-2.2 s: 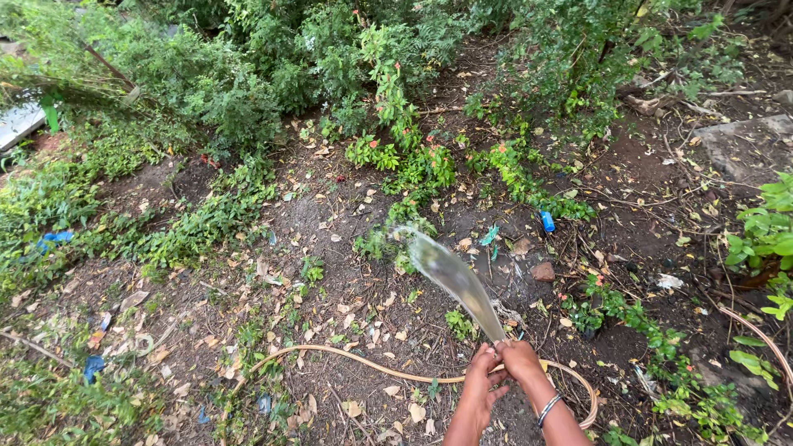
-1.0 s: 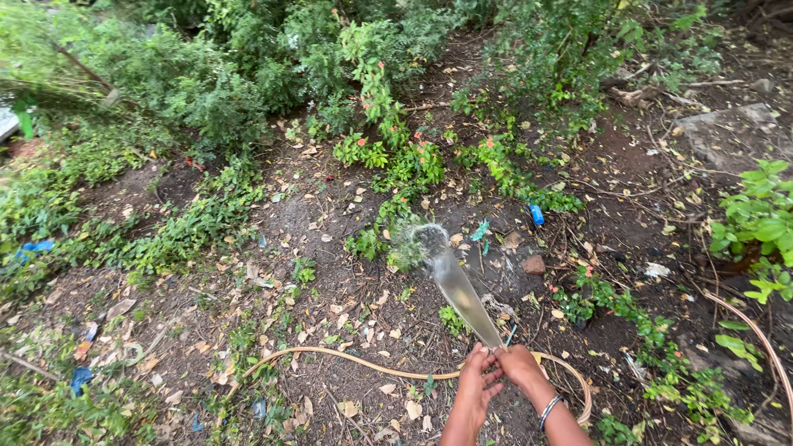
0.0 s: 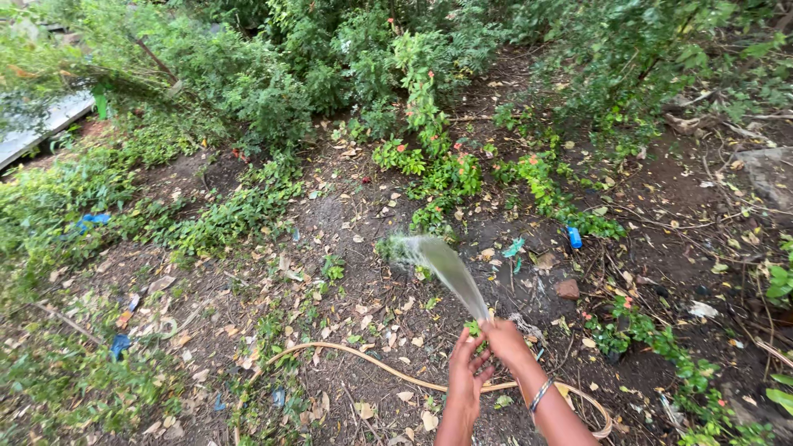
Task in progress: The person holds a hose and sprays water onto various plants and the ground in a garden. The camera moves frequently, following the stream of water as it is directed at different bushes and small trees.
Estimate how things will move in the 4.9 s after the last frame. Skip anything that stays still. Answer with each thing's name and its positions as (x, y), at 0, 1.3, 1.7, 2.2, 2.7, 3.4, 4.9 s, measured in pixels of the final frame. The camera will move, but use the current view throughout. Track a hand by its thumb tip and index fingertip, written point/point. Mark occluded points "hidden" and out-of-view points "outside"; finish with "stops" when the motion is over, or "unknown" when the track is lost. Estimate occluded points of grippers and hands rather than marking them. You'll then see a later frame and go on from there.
orange garden hose: (486, 326) (440, 258) (435, 255) (428, 258) (421, 268) (405, 287) (372, 301)
left hand: (471, 341)/(466, 329) (439, 286)/(438, 276) (427, 271)/(428, 261) (422, 265)/(427, 259) (412, 273)/(419, 270) (395, 284)/(406, 284) (363, 297)/(372, 302)
right hand: (482, 322)/(480, 338) (437, 257)/(440, 272) (432, 253)/(435, 269) (429, 259)/(432, 273) (420, 269)/(419, 283) (406, 288)/(402, 302) (370, 301)/(372, 315)

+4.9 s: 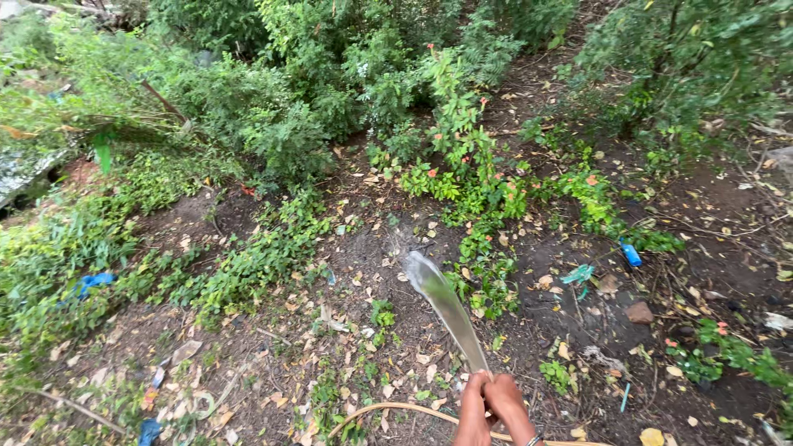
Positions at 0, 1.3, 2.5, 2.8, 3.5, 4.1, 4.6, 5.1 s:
orange garden hose: (487, 377) (534, 364) (519, 353) (516, 351) (518, 345) (522, 340) (527, 348) (539, 339)
left hand: (481, 376)/(488, 379) (534, 369)/(543, 369) (516, 355)/(525, 352) (513, 353)/(522, 349) (520, 351)/(518, 339) (522, 342)/(513, 330) (529, 350)/(524, 339) (541, 341)/(533, 330)
right hand: (483, 376)/(485, 391) (528, 362)/(524, 378) (513, 353)/(513, 366) (510, 351)/(510, 365) (513, 345)/(516, 361) (518, 342)/(516, 356) (524, 350)/(521, 364) (535, 340)/(532, 357)

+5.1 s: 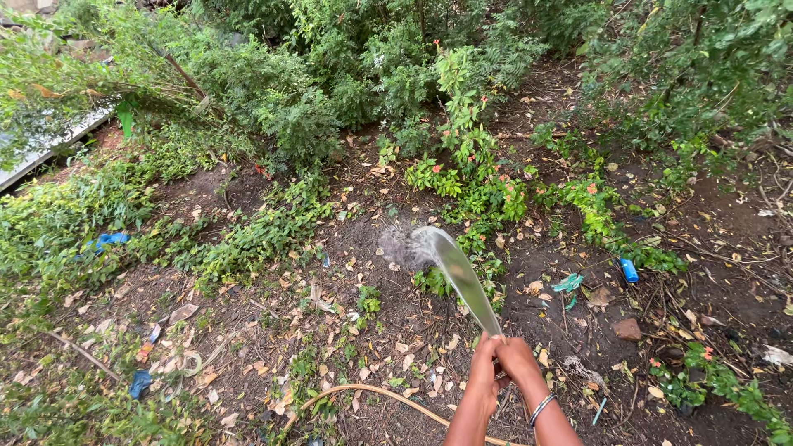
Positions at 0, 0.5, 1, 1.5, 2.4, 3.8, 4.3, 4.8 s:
orange garden hose: (498, 338) (498, 340) (491, 337) (485, 337) (485, 341) (481, 358) (461, 355) (460, 352)
left hand: (496, 339)/(493, 329) (496, 340)/(492, 332) (487, 339)/(485, 328) (478, 339)/(476, 329) (484, 340)/(475, 335) (476, 357)/(483, 352) (455, 356)/(461, 347) (455, 355)/(453, 347)
right hand: (495, 339)/(491, 356) (497, 340)/(493, 356) (489, 340)/(487, 355) (480, 338)/(478, 355) (482, 341)/(482, 357) (476, 359)/(476, 378) (456, 359)/(455, 373) (459, 355)/(459, 373)

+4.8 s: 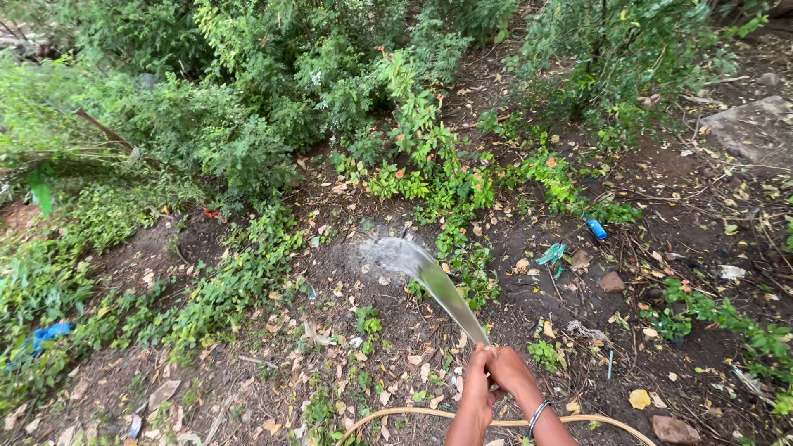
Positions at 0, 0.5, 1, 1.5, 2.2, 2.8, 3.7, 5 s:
orange garden hose: (488, 348) (515, 310) (542, 300) (549, 280) (545, 271) (554, 277) (523, 309) (571, 297)
left hand: (489, 353)/(480, 345) (510, 334)/(507, 319) (538, 329)/(535, 314) (552, 298)/(545, 290) (547, 280)/(542, 274) (546, 283)/(539, 278) (513, 310)/(520, 306) (561, 299)/(556, 295)
right hand: (487, 351)/(491, 368) (512, 305)/(509, 323) (539, 296)/(538, 314) (547, 282)/(546, 297) (537, 271)/(539, 287) (550, 276)/(549, 290) (518, 309)/(516, 322) (568, 296)/(561, 311)

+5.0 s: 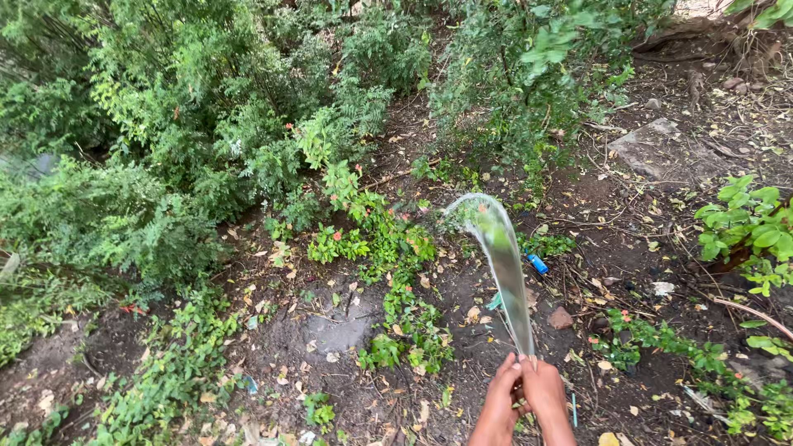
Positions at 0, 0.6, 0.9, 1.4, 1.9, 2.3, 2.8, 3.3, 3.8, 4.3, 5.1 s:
orange garden hose: (527, 359) (543, 353) (558, 356) (551, 349) (485, 343) (488, 342) (486, 336) (494, 336) (496, 349) (492, 357) (457, 370)
left hand: (517, 367)/(512, 358) (542, 356)/(531, 348) (558, 363)/(553, 350) (554, 351)/(543, 341) (485, 348)/(488, 339) (488, 347)/(496, 343) (491, 336)/(491, 333) (499, 337)/(503, 336) (500, 349)/(502, 348) (491, 361)/(492, 355) (454, 374)/(462, 369)
right hand: (523, 358)/(520, 375) (537, 352)/(532, 365) (552, 357)/(548, 367) (548, 348)/(548, 360) (481, 338)/(479, 351) (485, 343)/(483, 355) (479, 335)/(481, 349) (492, 336)/(493, 351) (490, 347)/(486, 362) (489, 356)/(488, 370) (459, 370)/(456, 380)

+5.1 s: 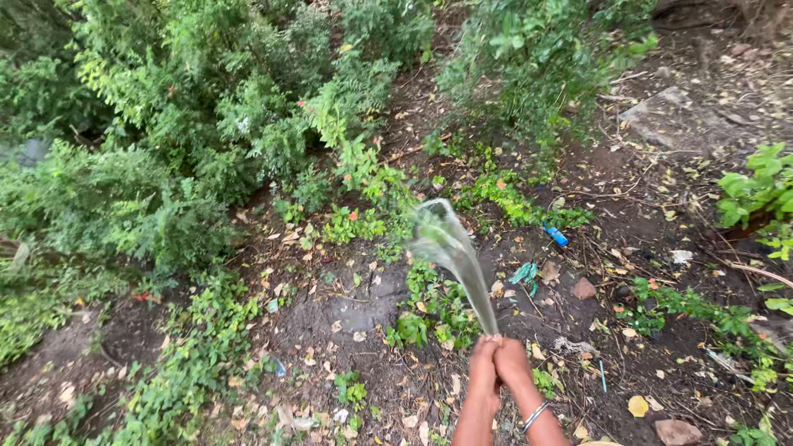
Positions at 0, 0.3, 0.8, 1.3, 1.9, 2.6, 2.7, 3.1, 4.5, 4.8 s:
orange garden hose: (493, 338) (481, 340) (488, 340) (478, 336) (483, 335) (498, 334) (500, 332) (505, 329) (527, 319) (541, 324)
left hand: (495, 341)/(501, 336) (485, 343)/(488, 338) (493, 343)/(497, 338) (481, 343)/(478, 334) (486, 339)/(483, 330) (503, 340)/(498, 331) (506, 339)/(499, 330) (512, 334)/(508, 325) (537, 326)/(528, 317) (550, 332)/(533, 322)
right hand: (493, 338)/(489, 348) (477, 341)/(476, 354) (486, 340)/(484, 355) (473, 336)/(472, 350) (478, 336)/(475, 349) (492, 336)/(491, 352) (495, 334)/(492, 350) (500, 330)/(497, 343) (521, 319)/(518, 335) (535, 322)/(530, 337)

